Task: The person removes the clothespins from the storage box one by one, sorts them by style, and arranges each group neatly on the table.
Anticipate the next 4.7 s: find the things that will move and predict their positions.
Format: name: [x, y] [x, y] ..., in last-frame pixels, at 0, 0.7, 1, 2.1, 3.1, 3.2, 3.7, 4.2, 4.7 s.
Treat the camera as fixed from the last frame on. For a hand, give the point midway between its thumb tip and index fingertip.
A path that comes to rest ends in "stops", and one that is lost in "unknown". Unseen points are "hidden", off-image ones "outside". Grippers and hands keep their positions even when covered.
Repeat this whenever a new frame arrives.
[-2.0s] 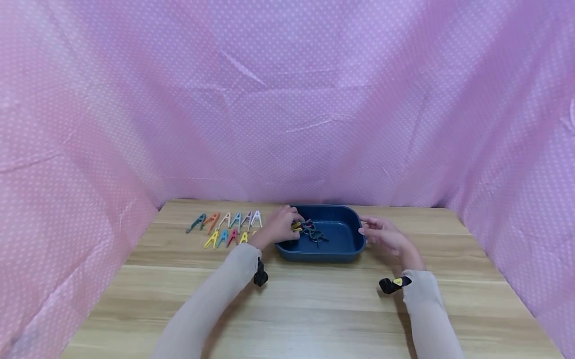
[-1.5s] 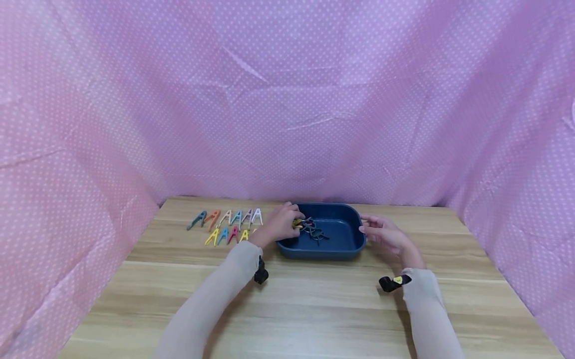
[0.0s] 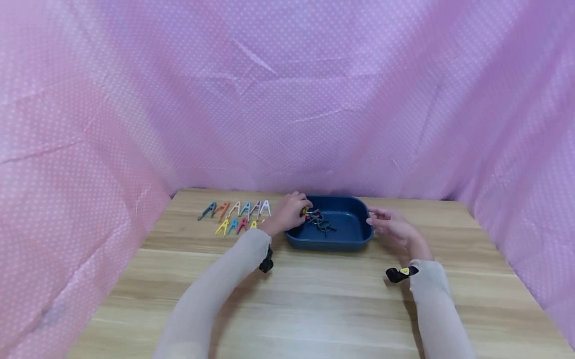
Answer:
yellow clothespin: [305, 210] [309, 209] [308, 208] [280, 198] [223, 208] [220, 210] [212, 219] [210, 223] [210, 224]
left hand: [307, 213] [306, 211] [306, 208] [273, 201] [216, 213] [212, 216] [202, 225] [201, 228] [203, 231]

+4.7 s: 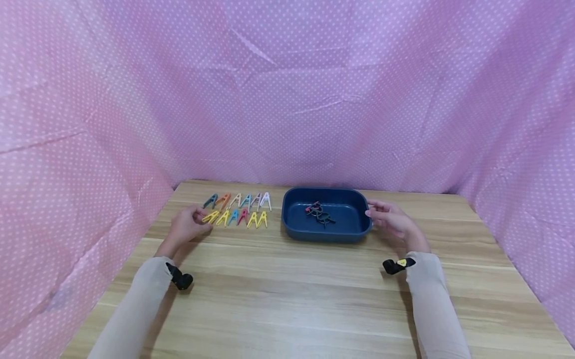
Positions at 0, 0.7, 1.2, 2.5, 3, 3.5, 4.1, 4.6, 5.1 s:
left hand: [204, 223] [207, 223] [208, 224] [208, 225] [210, 223] [248, 193] [303, 198] [308, 208] [308, 210]

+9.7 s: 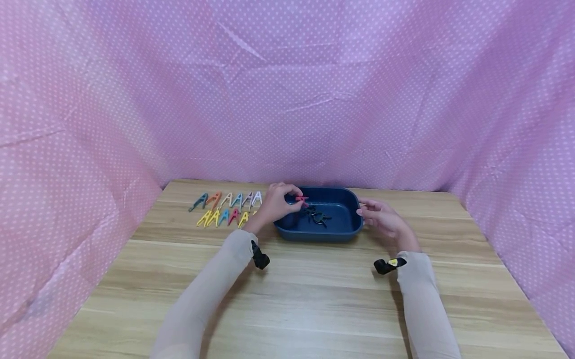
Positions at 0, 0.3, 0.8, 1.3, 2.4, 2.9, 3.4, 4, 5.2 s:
red clothespin: [302, 199] [301, 199] [300, 198] [286, 192] [233, 184] [213, 189] [192, 196] [187, 204] [191, 214]
left hand: [300, 201] [301, 200] [299, 197] [287, 187] [235, 184] [215, 188] [195, 195] [188, 206] [191, 211]

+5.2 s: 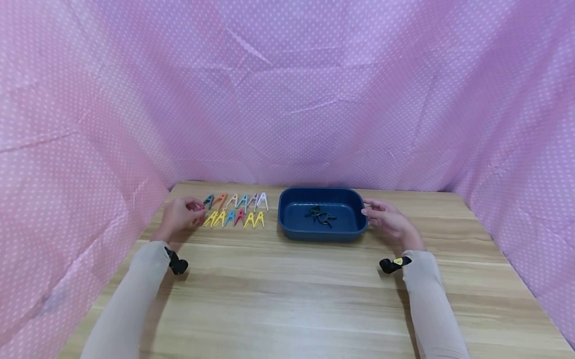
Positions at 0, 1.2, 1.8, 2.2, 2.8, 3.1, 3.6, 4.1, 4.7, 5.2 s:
left hand: [199, 211] [198, 212] [210, 203] [240, 194] [299, 200] [314, 206] [318, 210] stops

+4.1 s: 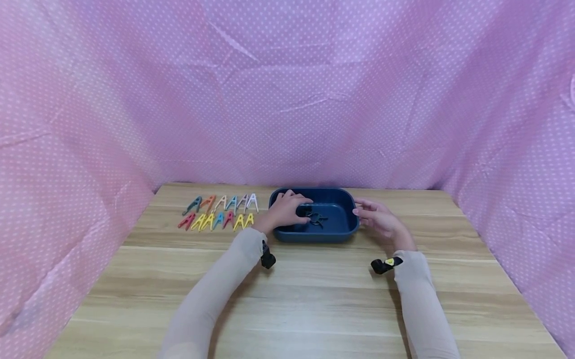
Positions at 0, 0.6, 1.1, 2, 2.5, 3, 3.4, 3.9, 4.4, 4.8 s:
dark green clip: [305, 211] [304, 210] [304, 211] [305, 209] [306, 200] [304, 196] [300, 194] [281, 200] [266, 203] [257, 207]
left hand: [310, 212] [309, 212] [309, 214] [310, 213] [311, 202] [308, 198] [302, 197] [284, 201] [269, 205] [260, 208]

